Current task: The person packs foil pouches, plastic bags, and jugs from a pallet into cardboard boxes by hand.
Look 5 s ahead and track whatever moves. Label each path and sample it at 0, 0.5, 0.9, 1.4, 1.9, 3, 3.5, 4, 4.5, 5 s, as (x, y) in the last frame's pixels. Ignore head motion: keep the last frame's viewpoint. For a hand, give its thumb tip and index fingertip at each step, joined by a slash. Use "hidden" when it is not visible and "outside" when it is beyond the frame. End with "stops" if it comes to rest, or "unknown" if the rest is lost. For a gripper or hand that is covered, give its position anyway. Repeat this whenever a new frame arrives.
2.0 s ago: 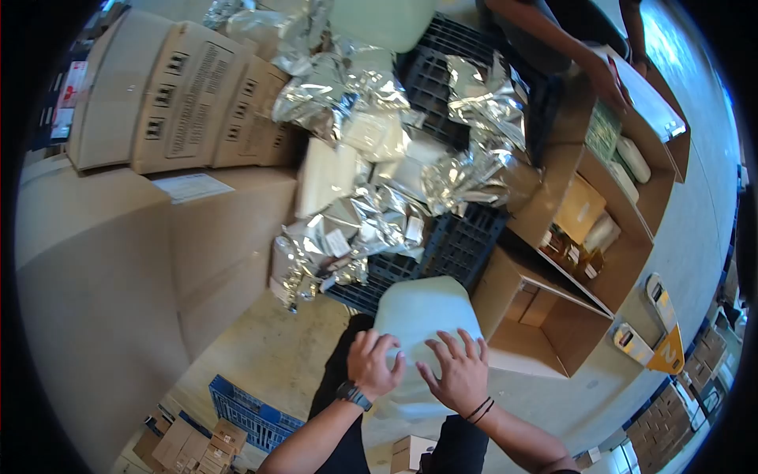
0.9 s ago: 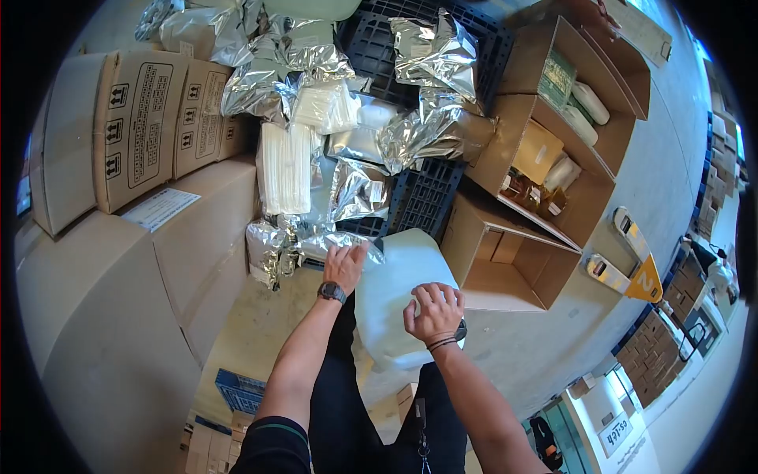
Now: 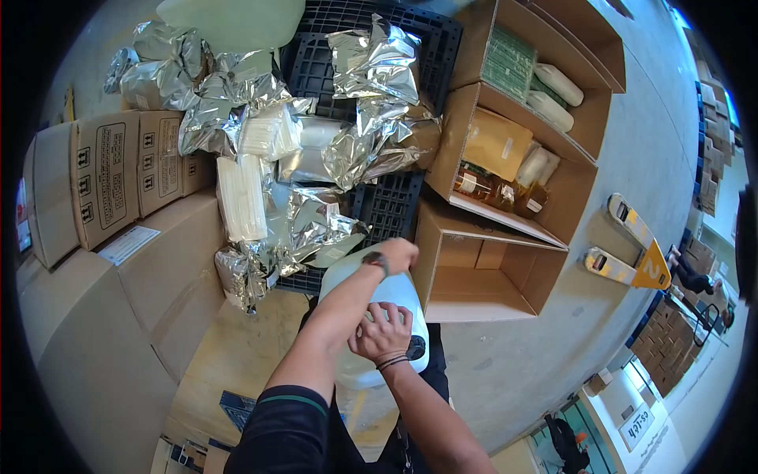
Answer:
foil pouch with green label: (349, 156) (364, 145) (283, 195) (287, 198) (291, 190) (292, 192) (290, 193) (294, 195) (299, 192) (378, 209)
left hand: (408, 254)/(412, 253) (370, 162)/(356, 162) (286, 235)/(287, 227) (318, 251)/(317, 235) (298, 231)/(257, 193) (296, 237)/(257, 193) (291, 230)/(260, 195) (301, 241)/(259, 199) (302, 230)/(273, 197) (354, 232)/(359, 201)

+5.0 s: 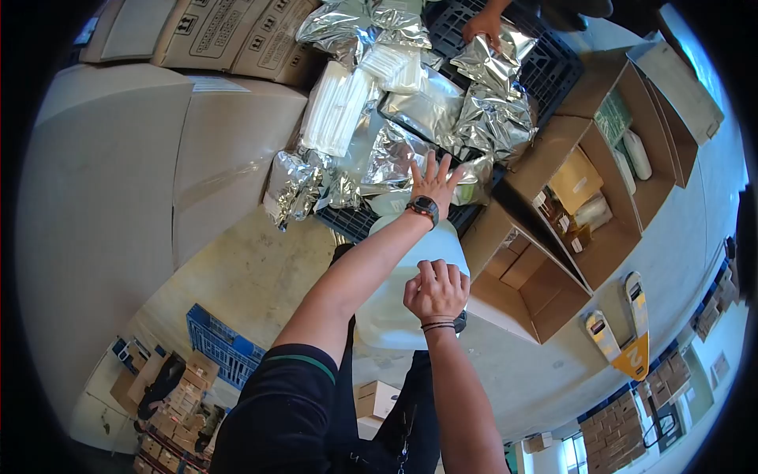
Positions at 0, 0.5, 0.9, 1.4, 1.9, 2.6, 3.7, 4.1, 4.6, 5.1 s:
foil pouch with green label: (467, 180) (457, 178) (457, 178) (458, 191) (560, 310) (489, 252) stops
shiny foil pouch with white label: (392, 158) (392, 158) (392, 158) (392, 158) (392, 158) (392, 158) (392, 158) (399, 163) (411, 178) (411, 178)
left hand: (439, 190)/(457, 164) (380, 251)/(382, 236) (366, 237)/(367, 231) (369, 220)/(373, 213) (392, 261)/(397, 248) (427, 288)/(413, 268) (422, 274)/(418, 261) (414, 262)/(416, 252) (445, 304)/(454, 278) (459, 290)/(459, 270)
right hand: (419, 281)/(423, 273) (457, 271)/(465, 248) (464, 216)/(466, 202) (461, 194)/(477, 184) (571, 313)/(583, 316) (477, 275)/(480, 272) (428, 183)/(432, 177) (392, 181)/(379, 162) (428, 61)/(428, 53) (423, 71)/(435, 70)

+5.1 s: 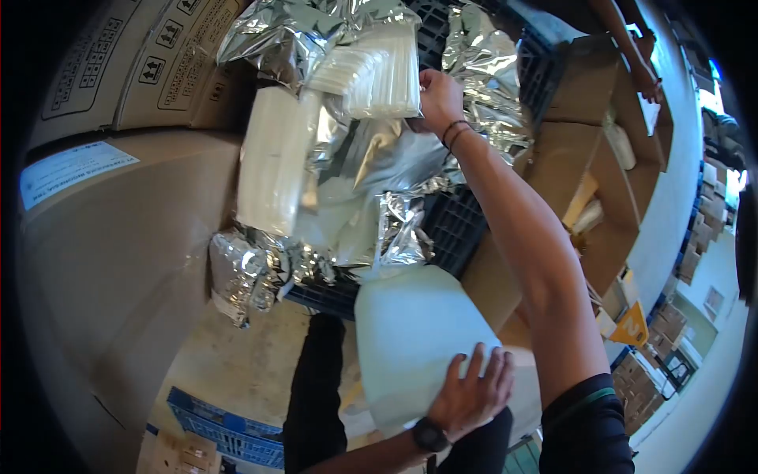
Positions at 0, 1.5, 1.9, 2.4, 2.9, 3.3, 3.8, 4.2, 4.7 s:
large foil pouch with black label: (400, 154) (531, 376) (556, 323) (525, 294) (513, 289) stops
short packs of white straws: (373, 75) (491, 103) stops
left hand: (507, 380)/(502, 357) (543, 394)/(545, 358) (511, 372)/(505, 351) (520, 370)/(495, 348) (524, 371)/(503, 346) (509, 366)/(513, 352) (498, 361)/(506, 339) (482, 352)/(493, 330) (432, 292)/(436, 283)
right hand: (402, 85)/(415, 82) (573, 387)/(562, 372) (576, 326)/(581, 319) (551, 290)/(549, 283) (496, 304)/(494, 300) (520, 321)/(515, 319) (525, 366)/(511, 358) (502, 340)/(495, 338) (506, 340)/(502, 337)

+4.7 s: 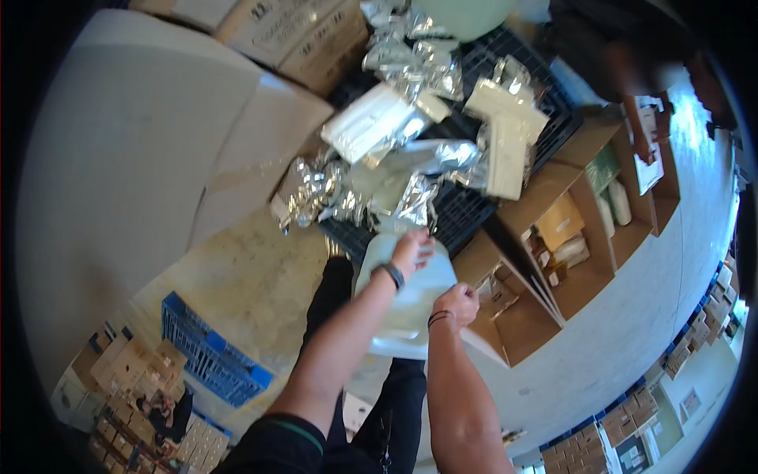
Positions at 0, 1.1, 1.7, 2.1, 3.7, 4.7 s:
long pack of white straws: (366, 122) (367, 77) (351, 49) (360, 49) stops
large flat dull foil pouch: (400, 133) (381, 122) (408, 96) (405, 90) stops
shiny foil pouch with white label: (411, 201) (411, 201) (411, 201) (417, 198) (384, 310) (416, 261)
left hand: (423, 235)/(427, 233) (364, 135)/(367, 148) (381, 78)/(376, 72) (418, 213)/(394, 195) (359, 304)/(363, 278) (403, 281)/(391, 267)
right hand: (463, 287)/(462, 288) (463, 288)/(459, 287) (462, 288)/(459, 285) (462, 288)/(458, 284) (508, 316)/(473, 304) (514, 185)/(503, 192)

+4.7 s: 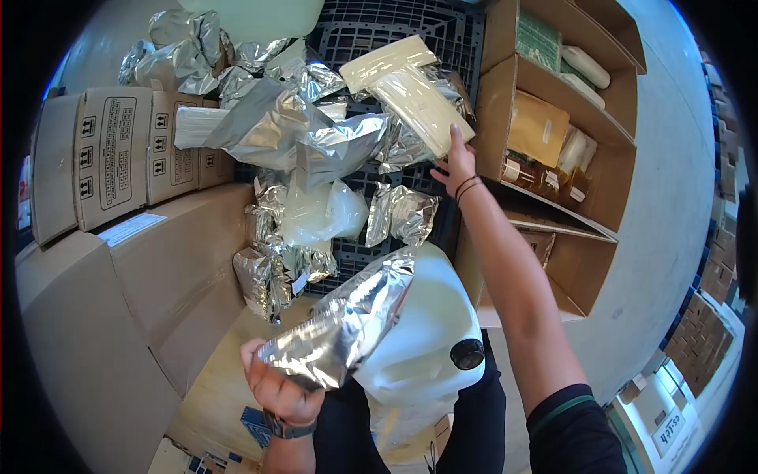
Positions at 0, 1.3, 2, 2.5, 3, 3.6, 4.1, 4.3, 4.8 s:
short packs of white straws: (409, 92) (362, 72) stops
shiny foil pouch with white label: (347, 320) (383, 308) (347, 247) (375, 250) stops
large crinkled foil pouch: (405, 142) (405, 142) (414, 120) (409, 171) (409, 172) (359, 301) (529, 335) (544, 342) (556, 341)
small crinkled foil pouch: (448, 101) (442, 157) (444, 167) (444, 167) (450, 171) (469, 205) (548, 287) (545, 236) (541, 221)
left hand: (336, 356)/(310, 350) (385, 338)/(388, 328) (366, 253)/(361, 226) (357, 253)/(351, 231) (401, 171)/(370, 175) (257, 326)/(255, 298) (483, 382)/(436, 350) (513, 380)/(481, 357) (548, 352)/(526, 341)
right hand: (453, 128)/(452, 143) (441, 214)/(441, 208) (437, 91)/(469, 96) (443, 222)/(431, 211) (446, 186)/(444, 190) (493, 230)/(498, 220) (578, 300)/(586, 288) (576, 249)/(581, 246) (559, 346)/(543, 336)

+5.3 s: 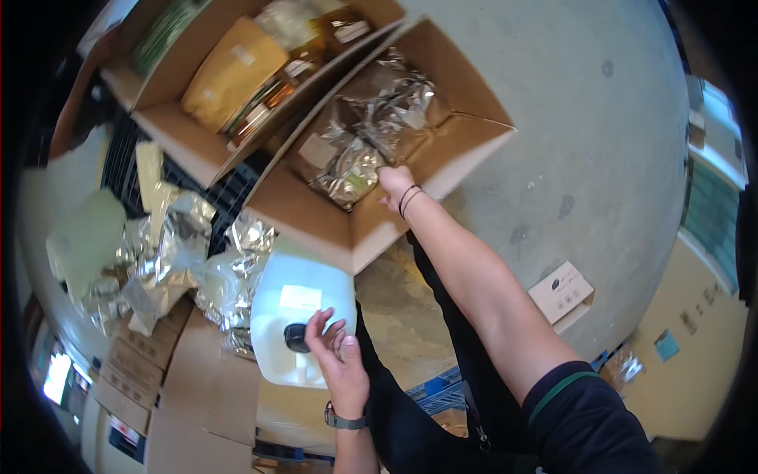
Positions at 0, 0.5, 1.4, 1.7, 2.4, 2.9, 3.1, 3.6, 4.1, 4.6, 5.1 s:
shiny foil pouch with white label: (247, 284) (247, 284) (197, 243) (410, 167) (343, 166) (334, 172) (336, 173) (298, 197) stops
left hand: (347, 337)/(323, 313) (293, 404)/(294, 399) (264, 377)/(249, 365) (263, 371)/(255, 359) (260, 369)/(257, 359) (250, 359)/(255, 357) (251, 359)/(256, 356) (252, 357)/(250, 357) (253, 360)/(249, 360) (256, 355)/(248, 347) (164, 291)/(158, 283)
right hand: (378, 172)/(386, 169) (234, 277)/(228, 263) (210, 276)/(213, 253) (441, 140)/(426, 147) (339, 225)/(343, 219) (333, 155)/(339, 131) (339, 152)/(344, 138) (311, 199)/(308, 181) (238, 333)/(241, 328) stops

